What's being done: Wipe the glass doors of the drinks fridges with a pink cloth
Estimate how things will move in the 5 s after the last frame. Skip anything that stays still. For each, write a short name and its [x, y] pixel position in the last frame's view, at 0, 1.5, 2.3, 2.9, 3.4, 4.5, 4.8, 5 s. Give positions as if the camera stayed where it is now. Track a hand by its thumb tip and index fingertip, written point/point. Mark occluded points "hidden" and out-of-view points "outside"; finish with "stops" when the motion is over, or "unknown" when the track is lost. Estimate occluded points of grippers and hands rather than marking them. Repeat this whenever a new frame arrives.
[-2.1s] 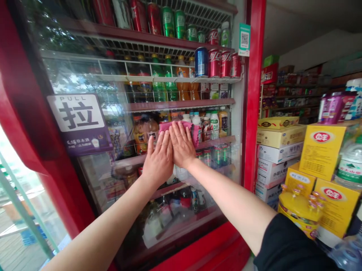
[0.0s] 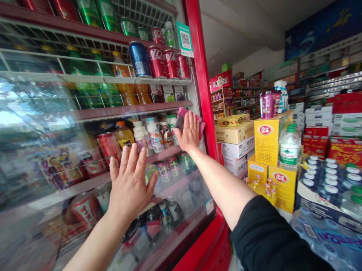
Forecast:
pink cloth: [190, 123] [178, 151] [196, 144] [142, 166] [174, 152] [26, 149] outside outside
left hand: [156, 171]/[146, 148] [152, 185]/[141, 161] [152, 190]/[143, 167] [139, 197]/[126, 173] [91, 217]/[67, 193] outside unknown
right hand: [177, 129]/[187, 114] [163, 150]/[178, 140] [183, 150]/[193, 137] [128, 182]/[132, 161] [156, 151]/[172, 139] outside/[2, 125] outside outside

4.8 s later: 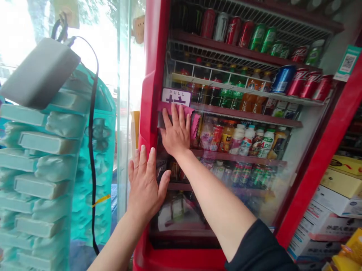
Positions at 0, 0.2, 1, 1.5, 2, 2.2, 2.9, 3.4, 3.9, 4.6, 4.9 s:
pink cloth: [179, 119] [174, 139] [188, 155] [201, 159] [216, 151] [195, 146] [280, 148] [214, 138] [266, 124] [307, 151] [286, 167]
left hand: [167, 171]/[154, 148] [163, 174]/[150, 151] [173, 177]/[162, 155] [189, 179]/[179, 158] [198, 176]/[189, 156] [200, 175]/[191, 154] [222, 177]/[216, 154] [230, 174]/[227, 149] [241, 179]/[241, 157] [242, 187]/[239, 166] [234, 192]/[227, 170]
right hand: [162, 127]/[164, 109] [158, 149]/[158, 132] [171, 163]/[174, 148] [187, 171]/[187, 155] [199, 156]/[205, 142] [186, 160]/[182, 145] [264, 143]/[278, 138] [208, 152]/[202, 139] [248, 131]/[257, 115] [292, 150]/[304, 140] [277, 160]/[287, 157]

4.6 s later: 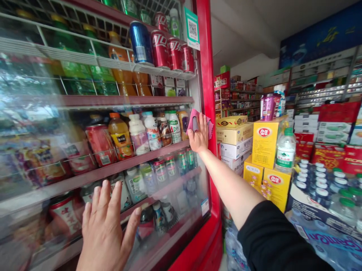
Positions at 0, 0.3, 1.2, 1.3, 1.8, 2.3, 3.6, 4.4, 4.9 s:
pink cloth: [200, 125] [190, 148] [194, 147] [187, 154] [143, 175] [197, 144] [171, 111] [171, 112] outside
left hand: [135, 212]/[119, 184] [123, 229]/[101, 202] [112, 248]/[85, 219] [108, 251]/[81, 221] [115, 249]/[89, 217] [114, 246]/[90, 218] [96, 215]/[62, 186] outside unknown
right hand: [189, 129]/[195, 116] [180, 145]/[190, 137] [184, 145]/[196, 139] [177, 149]/[191, 143] [127, 196]/[127, 173] [189, 140]/[199, 137] [154, 110]/[167, 98] [154, 108]/[165, 104] outside

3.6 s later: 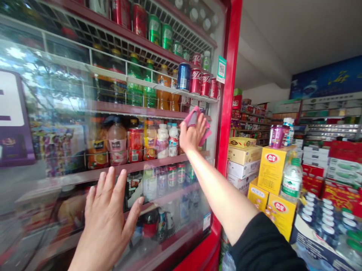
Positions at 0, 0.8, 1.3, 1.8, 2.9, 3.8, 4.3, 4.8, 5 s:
pink cloth: [196, 126] [195, 127] [108, 98] outside [131, 179] [141, 173] [177, 159] [156, 171] [185, 162]
left hand: [138, 198]/[125, 170] [79, 216]/[49, 183] outside outside outside outside/[77, 237] [122, 261]/[101, 227] [160, 233]/[145, 205] [170, 223]/[158, 198]
right hand: [184, 124]/[195, 116] [184, 122]/[191, 120] [77, 103]/[92, 75] outside [106, 197]/[111, 173] [121, 197]/[120, 174] [161, 162]/[174, 148] [150, 186]/[142, 172] [174, 171]/[176, 156]

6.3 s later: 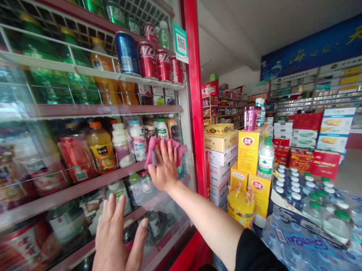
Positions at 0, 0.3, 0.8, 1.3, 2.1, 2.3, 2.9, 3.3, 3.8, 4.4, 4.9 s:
pink cloth: [165, 153] [181, 136] [146, 144] [173, 120] [165, 123] [117, 124] [112, 134] [104, 136] outside hidden outside
left hand: [144, 222]/[125, 195] [140, 220]/[122, 195] [133, 218]/[113, 192] [108, 228]/[78, 203] [68, 248]/[19, 226] [59, 253]/[2, 235] outside unknown
right hand: [152, 163]/[157, 144] [169, 141]/[177, 126] [134, 163]/[131, 140] [159, 119]/[168, 107] [149, 123]/[155, 116] [92, 133]/[101, 108] [93, 152]/[86, 124] [82, 144]/[85, 114] unknown

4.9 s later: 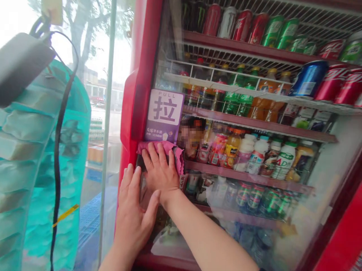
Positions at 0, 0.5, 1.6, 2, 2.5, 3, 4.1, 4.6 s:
pink cloth: [161, 157] [253, 172] [306, 197] [232, 183] [310, 187] [339, 198] [332, 151] [229, 132]
left hand: [158, 191]/[142, 166] [185, 198]/[174, 172] [231, 217]/[220, 185] [252, 223]/[238, 187] [262, 227]/[246, 190] [279, 217]/[279, 186] [234, 186]/[228, 156] [229, 167]/[224, 138]
right hand: [143, 169]/[142, 149] [226, 171]/[243, 156] [281, 190]/[301, 183] [225, 198]/[221, 180] [283, 184]/[300, 170] [327, 183]/[350, 182] [313, 143]/[321, 136] [212, 147]/[213, 125]

